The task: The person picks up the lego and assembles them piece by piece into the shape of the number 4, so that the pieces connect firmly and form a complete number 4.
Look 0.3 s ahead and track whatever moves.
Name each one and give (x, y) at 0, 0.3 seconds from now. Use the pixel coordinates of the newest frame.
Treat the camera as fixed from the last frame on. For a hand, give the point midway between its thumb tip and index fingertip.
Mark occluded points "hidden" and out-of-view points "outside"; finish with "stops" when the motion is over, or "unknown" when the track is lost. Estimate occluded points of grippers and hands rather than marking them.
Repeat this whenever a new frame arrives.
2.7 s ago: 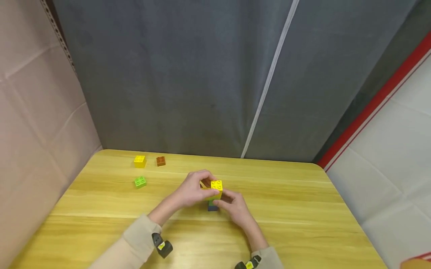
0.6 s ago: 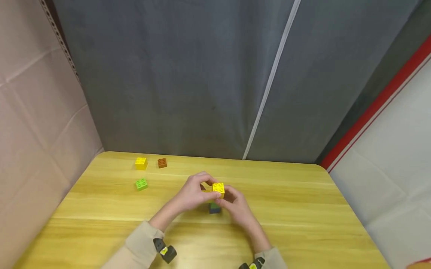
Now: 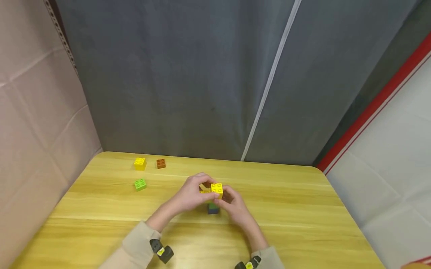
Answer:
left hand: (217, 191) (206, 182)

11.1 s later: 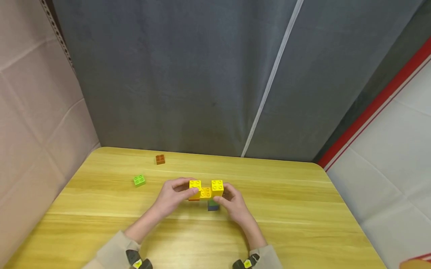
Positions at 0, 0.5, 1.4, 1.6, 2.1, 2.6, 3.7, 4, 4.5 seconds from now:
left hand: (196, 188) (197, 188) (196, 188) (196, 188) (196, 187) (196, 188) (196, 189) (195, 188) (186, 187)

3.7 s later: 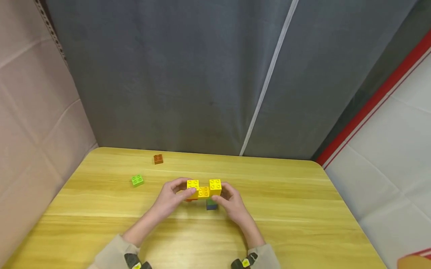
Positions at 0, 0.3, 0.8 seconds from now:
left hand: (194, 188) (193, 187) (184, 187)

